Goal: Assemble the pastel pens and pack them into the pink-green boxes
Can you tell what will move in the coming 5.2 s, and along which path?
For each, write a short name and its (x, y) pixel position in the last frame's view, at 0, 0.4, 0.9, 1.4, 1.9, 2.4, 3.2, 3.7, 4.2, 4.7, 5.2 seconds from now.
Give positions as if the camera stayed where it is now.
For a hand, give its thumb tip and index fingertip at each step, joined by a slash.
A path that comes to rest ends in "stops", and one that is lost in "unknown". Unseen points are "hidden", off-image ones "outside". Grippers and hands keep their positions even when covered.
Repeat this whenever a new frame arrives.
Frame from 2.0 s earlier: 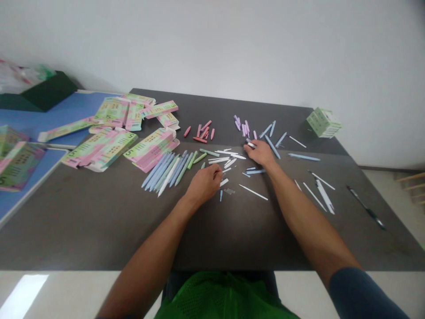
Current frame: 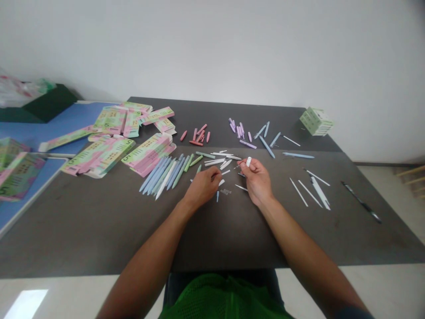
white pen barrel: (248, 162) (247, 162) (243, 165) (252, 160) (252, 164) (250, 162) (245, 164) (237, 169) (233, 171) (236, 176) (234, 173)
left hand: (220, 175)/(221, 181) (220, 175)/(221, 181) (221, 175)/(222, 180) (220, 174)/(220, 178) (220, 174)/(220, 178) (222, 174)/(222, 179) (223, 175)/(224, 180) (225, 177)/(226, 179) (224, 177)/(229, 176) stops
right hand: (242, 164)/(242, 162) (240, 165)/(241, 163) (237, 167)/(237, 164) (247, 161)/(251, 158) (250, 162)/(251, 160) (249, 160)/(248, 160) (244, 164)/(244, 163) (236, 169)/(236, 168) (232, 172)/(232, 171) (233, 170)/(236, 183) (236, 171)/(233, 170)

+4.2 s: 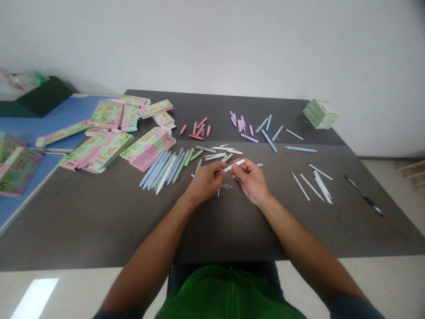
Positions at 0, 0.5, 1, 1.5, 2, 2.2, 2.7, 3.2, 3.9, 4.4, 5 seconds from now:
white pen barrel: (234, 166) (237, 170) (235, 167) (236, 171) (236, 166) (235, 166) (236, 167) (235, 167) (237, 168) (214, 176) hidden
left hand: (225, 172)/(230, 170) (225, 175)/(233, 169) (226, 173)/(231, 172) (226, 175)/(232, 171) (228, 173)/(231, 168) (228, 173)/(230, 167) (228, 175)/(228, 166) (228, 174)/(228, 166) (232, 176)/(233, 171) (215, 163)/(218, 166) (209, 164)/(209, 167)
right hand: (233, 166)/(233, 165) (234, 164)/(238, 178) (237, 165)/(234, 164) (238, 161)/(242, 178) (236, 165)/(235, 169) (237, 166)/(232, 163) (237, 164)/(234, 166) (238, 164)/(232, 162) (236, 164)/(238, 172) (215, 197)/(218, 161) (215, 192)/(215, 164)

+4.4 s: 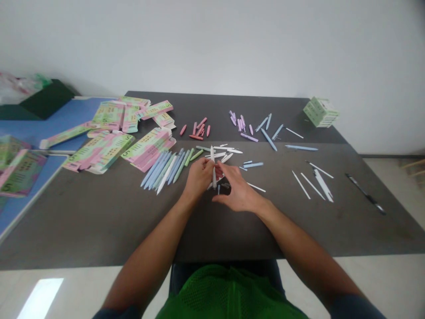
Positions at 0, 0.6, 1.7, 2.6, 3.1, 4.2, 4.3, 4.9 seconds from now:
white pen barrel: (214, 175) hidden hidden (175, 167) stops
white pen barrel: (216, 156) (216, 156) (216, 156) (218, 158) (229, 170) (232, 174) (233, 177) (236, 180)
left hand: (215, 163)/(218, 165) (209, 163)/(209, 166) (195, 160)/(197, 162) (213, 161)/(215, 161) (227, 171)/(227, 169) (223, 168)/(222, 171) (221, 168)/(221, 171) (217, 161)/(219, 163)
right hand: (215, 196)/(217, 161) (215, 191)/(215, 164) (226, 179)/(224, 182) (232, 174)/(229, 175) (232, 172)/(226, 167) (234, 175)/(234, 177) (235, 172)/(234, 175) (226, 144)/(223, 145)

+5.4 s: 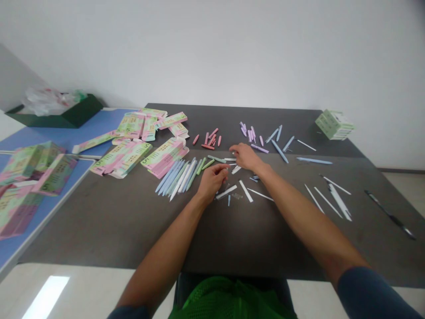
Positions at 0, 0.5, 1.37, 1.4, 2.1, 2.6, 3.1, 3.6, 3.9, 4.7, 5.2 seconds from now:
white pen barrel: (246, 191) (246, 191) (246, 191) (246, 191) (246, 191) (246, 191) (246, 191) (245, 187) (247, 186) (234, 180) (233, 177)
thin white pen refill: hidden (238, 171) (238, 173) (238, 173) (237, 176) (238, 177) (236, 175) (229, 171) (230, 171) (224, 166) (224, 166)
left hand: (229, 171)/(231, 168) (236, 176)/(236, 172) (236, 174)/(233, 170) (236, 175)/(234, 170) (237, 177)/(235, 171) (239, 180)/(238, 175) (239, 181)/(239, 174) (234, 177)/(231, 170) (234, 176)/(231, 170) (227, 167)/(223, 162) (227, 168)/(224, 160)
right hand: (237, 156)/(230, 153) (244, 171)/(242, 169) (244, 175)/(240, 173) (243, 175)/(240, 173) (240, 176)/(239, 176) (240, 176)/(240, 175) (242, 178)/(237, 174) (243, 186)/(244, 183) (245, 181)/(241, 172) (239, 183)/(232, 181) (237, 184)/(233, 180)

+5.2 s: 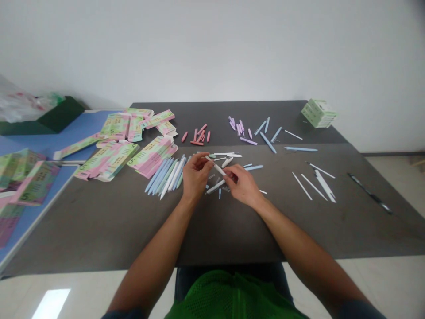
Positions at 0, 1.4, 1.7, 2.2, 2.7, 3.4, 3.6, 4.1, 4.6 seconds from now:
white pen barrel: (220, 170) (230, 172) (233, 174) stops
thin white pen refill: (211, 160) hidden hidden hidden hidden hidden hidden (224, 171) (234, 175)
left hand: (214, 162)/(210, 154) (220, 169)/(222, 164) (211, 169)/(215, 167) (213, 171)/(217, 170) (209, 170)/(213, 169) (201, 167)/(205, 166) (201, 165)/(205, 164) (220, 173)/(223, 175) (228, 174)/(230, 176)
right hand: (226, 177)/(221, 174) (231, 175)/(225, 171) (237, 176)/(233, 175) (238, 172)/(235, 171) (232, 151)/(229, 151) (234, 154)/(232, 153) (236, 155)/(233, 155) (228, 170)/(229, 167) (237, 161)/(234, 163)

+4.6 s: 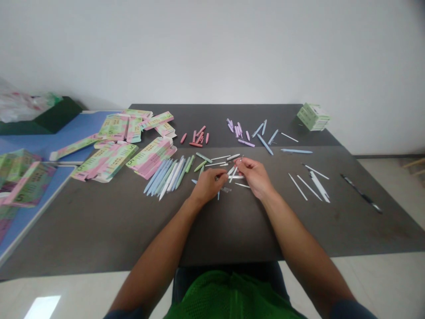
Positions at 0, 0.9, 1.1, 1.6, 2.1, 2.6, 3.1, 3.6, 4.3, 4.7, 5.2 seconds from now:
thin white pen refill: (232, 175) (239, 160) (234, 162) (228, 165) (226, 166) (225, 170) hidden hidden hidden hidden hidden
white pen barrel: (230, 171) (228, 159) (219, 163) (212, 162) (213, 163) (215, 165) (220, 168) (218, 167) (223, 170) (222, 170) (220, 172)
left hand: (227, 175)/(229, 176) (224, 162)/(223, 153) (215, 164)/(212, 160) (212, 163)/(208, 161) (212, 163)/(208, 161) (215, 166)/(212, 163) (219, 169)/(217, 167) (217, 168)/(216, 167) (223, 172)/(222, 172) (223, 169)/(222, 169) (223, 169)/(221, 168)
right hand: (235, 162)/(232, 164) (240, 162)/(238, 157) (235, 166)/(234, 163) (230, 170)/(226, 169) (229, 171)/(223, 169) (228, 174)/(221, 170) (228, 176)/(226, 175) (225, 173)/(224, 175) (229, 176)/(225, 165) (228, 175)/(224, 165) (228, 174)/(223, 161)

